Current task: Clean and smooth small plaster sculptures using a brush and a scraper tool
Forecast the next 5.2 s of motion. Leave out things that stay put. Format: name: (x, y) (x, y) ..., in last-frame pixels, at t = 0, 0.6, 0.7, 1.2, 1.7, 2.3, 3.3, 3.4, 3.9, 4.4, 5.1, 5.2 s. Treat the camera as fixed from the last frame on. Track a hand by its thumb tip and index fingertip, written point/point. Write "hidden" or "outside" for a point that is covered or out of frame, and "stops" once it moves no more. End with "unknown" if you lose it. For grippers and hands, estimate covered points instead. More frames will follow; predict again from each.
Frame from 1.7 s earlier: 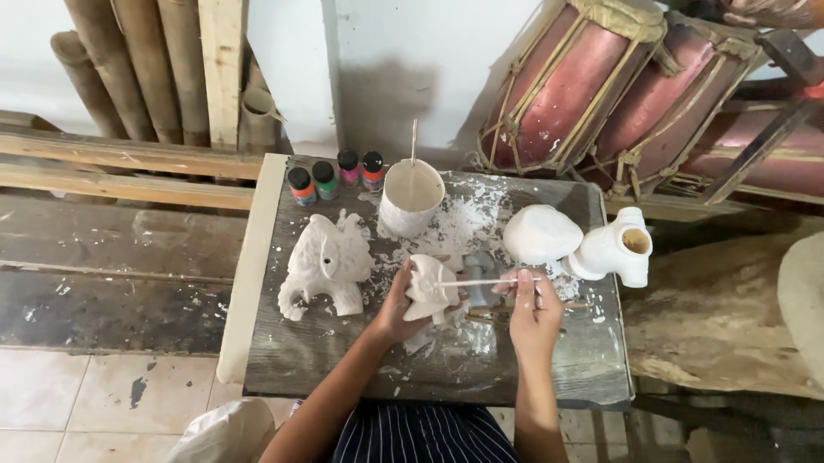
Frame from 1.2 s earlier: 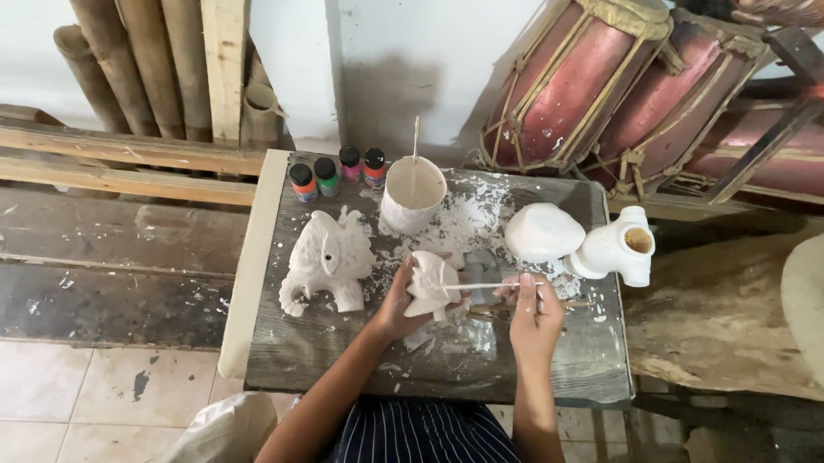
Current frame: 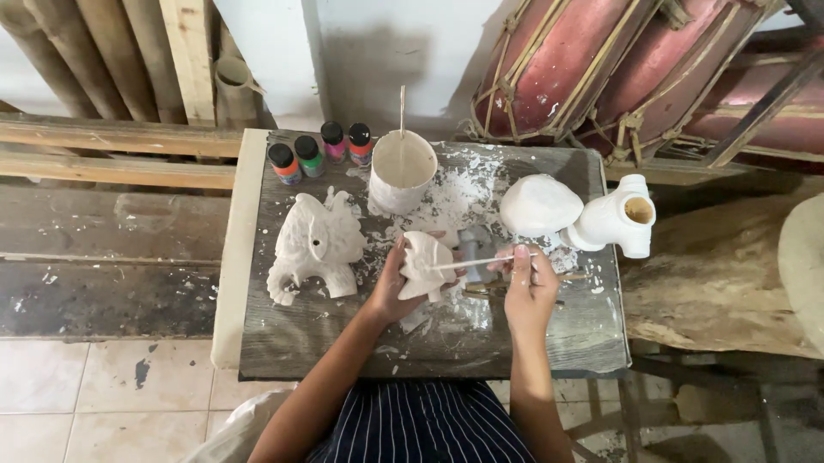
small white plaster head sculpture: (425, 265) (425, 265) (426, 266) (427, 266) (425, 265) (426, 266) (422, 265) (417, 264) (411, 256) (411, 252) stops
thin white-coated paintbrush: (484, 261) (481, 249) (476, 243) (474, 267) (484, 252) (496, 258) (501, 268) (506, 267) (487, 266) (484, 269) (487, 278) (489, 274)
left hand: (404, 237)/(440, 233) (401, 238)/(443, 229) (402, 239)/(444, 232) (403, 237)/(444, 231) (402, 239)/(441, 232) (402, 239)/(443, 231) (396, 235)/(438, 229) (389, 227)/(434, 225) (381, 222)/(428, 221) (383, 221)/(431, 216) (380, 212)/(429, 209) (381, 209)/(430, 205)
right hand: (526, 247)/(503, 256) (523, 242)/(499, 249) (516, 239)/(492, 248) (515, 244)/(493, 259) (530, 244)/(505, 253) (541, 250)/(518, 258) (560, 267)/(536, 270) (567, 270)/(544, 272) (542, 262)/(510, 267) (533, 270)/(507, 268) (542, 271)/(512, 276) (546, 266)/(514, 274)

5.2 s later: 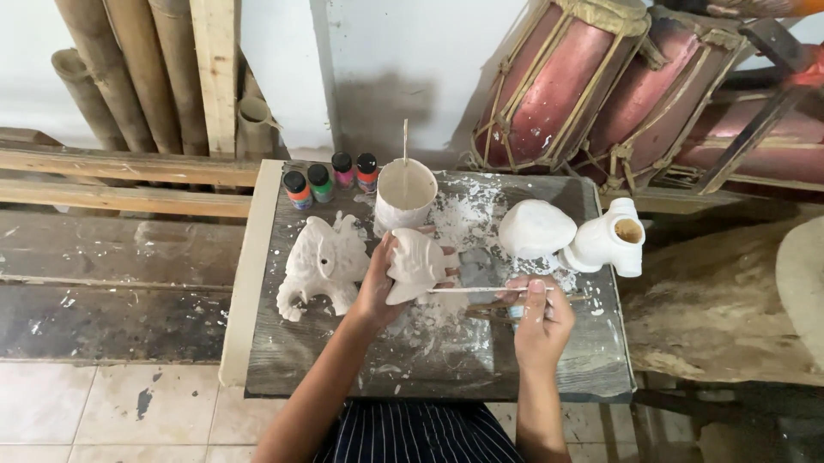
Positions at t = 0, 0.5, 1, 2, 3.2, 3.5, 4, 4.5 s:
small white plaster head sculpture: (416, 264) (418, 262) (416, 263) (418, 269) (431, 281) (419, 284) (424, 280) (427, 278)
thin white-coated paintbrush: (487, 289) (492, 280) (493, 261) (519, 283) (494, 293) (491, 293) (506, 290) (515, 287)
left hand: (386, 229)/(431, 226) (389, 228)/(435, 227) (387, 231)/(430, 226) (393, 239)/(436, 237) (404, 242)/(452, 246) (396, 251)/(442, 250) (397, 249)/(443, 246) (408, 249)/(453, 248)
right hand: (540, 281)/(511, 289) (546, 271)/(516, 280) (548, 263)/(517, 266) (588, 283)/(564, 289) (550, 283)/(523, 291) (542, 281)/(516, 290) (563, 288)/(542, 293) (577, 290)/(557, 296)

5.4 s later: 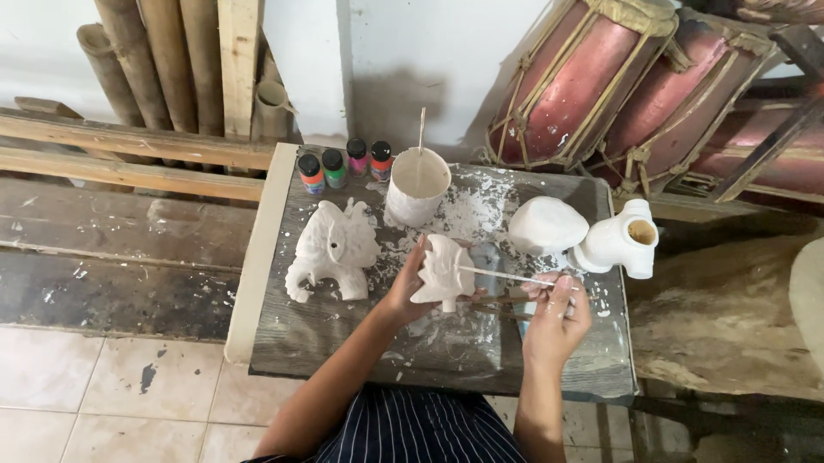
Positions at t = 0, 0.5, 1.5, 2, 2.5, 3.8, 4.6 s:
small white plaster head sculpture: (443, 271) (443, 267) (446, 260) (438, 252) (439, 251) (433, 249) (399, 256)
thin white-coated paintbrush: (512, 277) (508, 292) (505, 276) (515, 269) (511, 274) (506, 252) (461, 168)
left hand: (427, 233)/(463, 250) (426, 224)/(468, 232) (431, 219)/(458, 224) (418, 211)/(466, 217) (420, 212)/(464, 215) (415, 201)/(441, 210) (373, 223)/(411, 220)
right hand: (570, 281)/(548, 284) (571, 287)/(546, 291) (568, 273)/(537, 276) (581, 272)/(557, 270) (578, 268)/(549, 271) (571, 252)/(540, 256) (496, 179)/(486, 168)

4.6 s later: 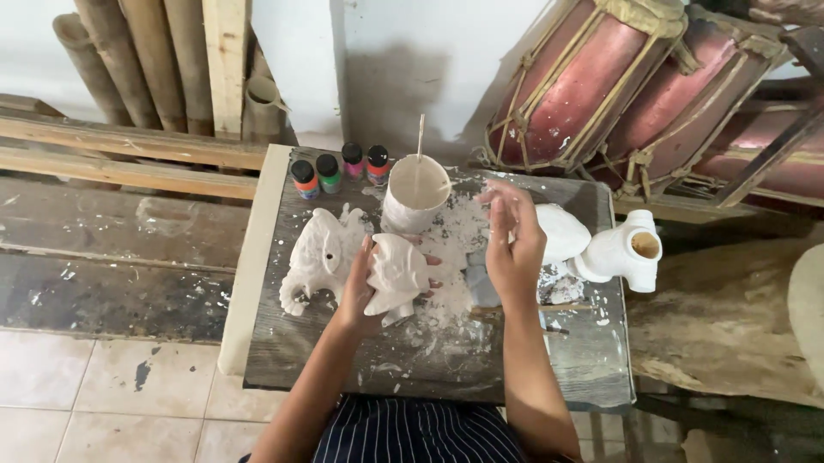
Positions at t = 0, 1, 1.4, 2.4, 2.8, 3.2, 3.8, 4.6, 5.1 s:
small white plaster head sculpture: (397, 273) (419, 260) (440, 254) (456, 288) (441, 290) (433, 282) (481, 261) (482, 241) (483, 226)
thin white-coated paintbrush: (461, 181) (417, 142) stops
left hand: (370, 240)/(409, 235) (378, 229)/(400, 212) (411, 240)/(424, 209) (454, 343)/(456, 243) (443, 335)/(443, 251) (429, 319)/(421, 246) (490, 291)/(479, 230) (489, 271)/(453, 216) (467, 265)/(445, 229)
right hand: (499, 201)/(488, 188) (409, 310)/(478, 241) (465, 294)/(478, 230) (456, 355)/(457, 267) (448, 363)/(483, 222) (440, 336)/(479, 233) (511, 326)/(569, 261) (487, 283)/(513, 181) (472, 241)/(490, 153)

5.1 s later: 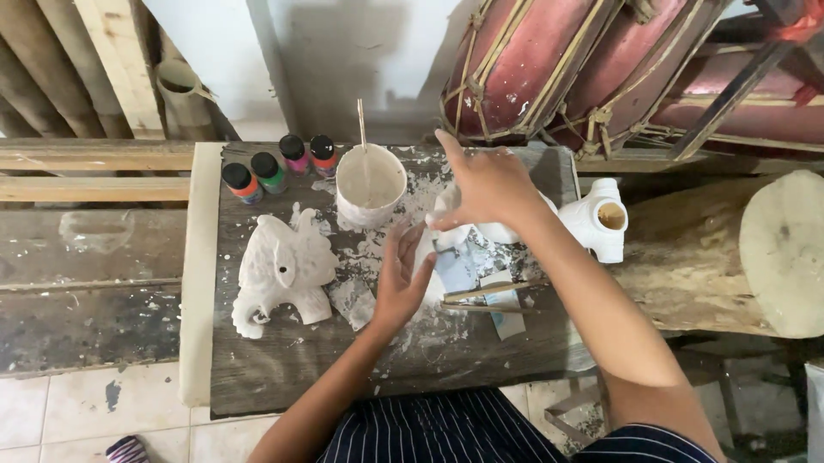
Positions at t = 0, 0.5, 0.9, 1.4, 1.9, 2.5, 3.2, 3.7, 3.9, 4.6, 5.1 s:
white plaster torso sculpture: (596, 221) (596, 221) (596, 221) (596, 221) (596, 221) (599, 227) (648, 252) (523, 246) (504, 250) (460, 281) (412, 250)
left hand: (432, 258)/(404, 221) (429, 259)/(403, 219) (427, 256)/(399, 222) (431, 267)/(408, 231) (437, 291)/(418, 272) (431, 285)/(424, 283) (423, 290)/(426, 279) (453, 327)/(457, 280) (467, 332)/(447, 266) (460, 347)/(445, 290) (433, 316)/(415, 277)
right hand: (433, 234)/(442, 134) (416, 218)/(427, 138) (412, 214)/(427, 137) (453, 226)/(457, 219) (521, 275)/(519, 258) (589, 246)/(618, 233) (668, 288)/(706, 268) (575, 266)/(582, 237) (551, 261)/(557, 232) (503, 278)/(496, 241) (492, 335)/(523, 314)

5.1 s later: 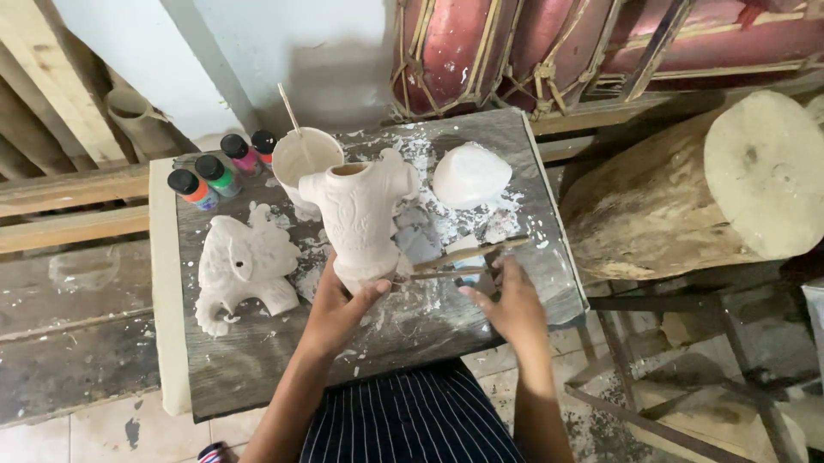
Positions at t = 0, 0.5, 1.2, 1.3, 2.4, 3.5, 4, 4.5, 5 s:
white plaster torso sculpture: (359, 221) (365, 222) (355, 224) (357, 228) (372, 241) (352, 220) (343, 217) (340, 211) (341, 201)
sandpaper piece with blue-white backing: (469, 262) (504, 299) (486, 277) (477, 277) (426, 274) (392, 296) (377, 293) (377, 255) (380, 254)
long wooden sculpting tool: (472, 252) (481, 285) (505, 237) stops
short thin wooden scraper tool: (451, 273) (476, 308) (468, 231) stops
left hand: (388, 281)/(368, 248) (345, 261)/(369, 247) (340, 260)/(368, 252) (353, 264)/(370, 252) (402, 276)/(378, 239) (350, 257)/(368, 243) (340, 249)/(353, 228) (342, 245)/(348, 218) (344, 237)/(336, 203)
right hand: (460, 296)/(490, 272) (496, 332)/(519, 247) (508, 290)/(494, 258) (496, 286)/(481, 253) (429, 291)/(436, 260) (398, 316)/(393, 303) (389, 310)/(380, 296) (391, 273)/(385, 257) (396, 274)/(388, 260)

